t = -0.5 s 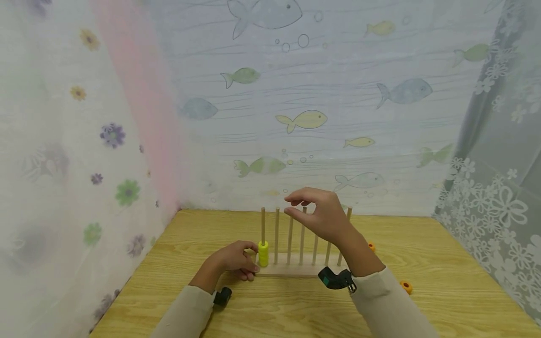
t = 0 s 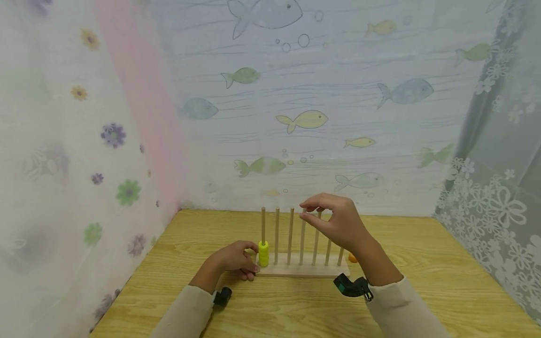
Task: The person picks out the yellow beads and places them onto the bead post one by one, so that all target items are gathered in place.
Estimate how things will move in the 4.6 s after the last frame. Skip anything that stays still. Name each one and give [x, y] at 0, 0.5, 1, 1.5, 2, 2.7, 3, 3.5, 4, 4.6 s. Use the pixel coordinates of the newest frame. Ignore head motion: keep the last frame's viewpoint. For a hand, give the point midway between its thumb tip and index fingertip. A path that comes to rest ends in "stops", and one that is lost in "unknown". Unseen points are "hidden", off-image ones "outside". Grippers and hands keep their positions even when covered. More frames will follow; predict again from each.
right hand: [298, 213] [306, 221] [318, 229] [330, 235] [342, 245] [371, 263] [380, 267] [383, 280] stops

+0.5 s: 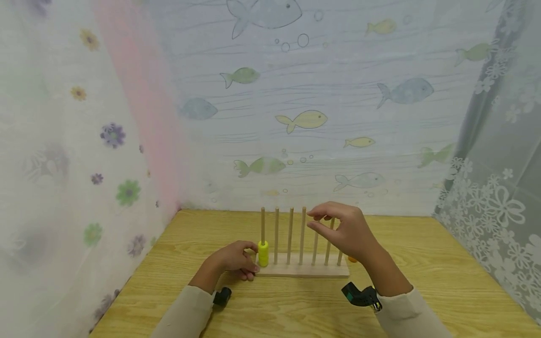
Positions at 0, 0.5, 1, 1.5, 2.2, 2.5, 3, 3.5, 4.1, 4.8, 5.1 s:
yellow bead: [388, 288] [388, 288] [388, 288] [388, 288] [388, 288] [388, 288] [388, 288] [386, 288] [386, 287] [384, 280] [383, 274]
right hand: [306, 221] [317, 228] [330, 235] [342, 245] [371, 263] [379, 267] [382, 279] [382, 281] [382, 281] [380, 276] [378, 269]

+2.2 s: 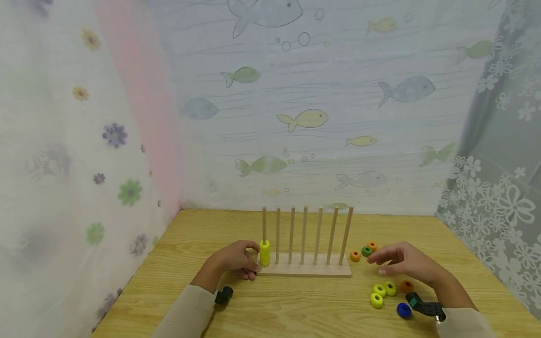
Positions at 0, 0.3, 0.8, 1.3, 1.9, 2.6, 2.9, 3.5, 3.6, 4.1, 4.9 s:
yellow bead: [390, 288] [390, 288] [390, 288] [388, 288] [388, 287] [386, 279] [385, 274] [381, 261] [380, 259] [378, 246] [365, 230]
right hand: [373, 263] [382, 267] [385, 280] [384, 281] [385, 281] [382, 276] [381, 270] [377, 258] [376, 257] [373, 248] [360, 233]

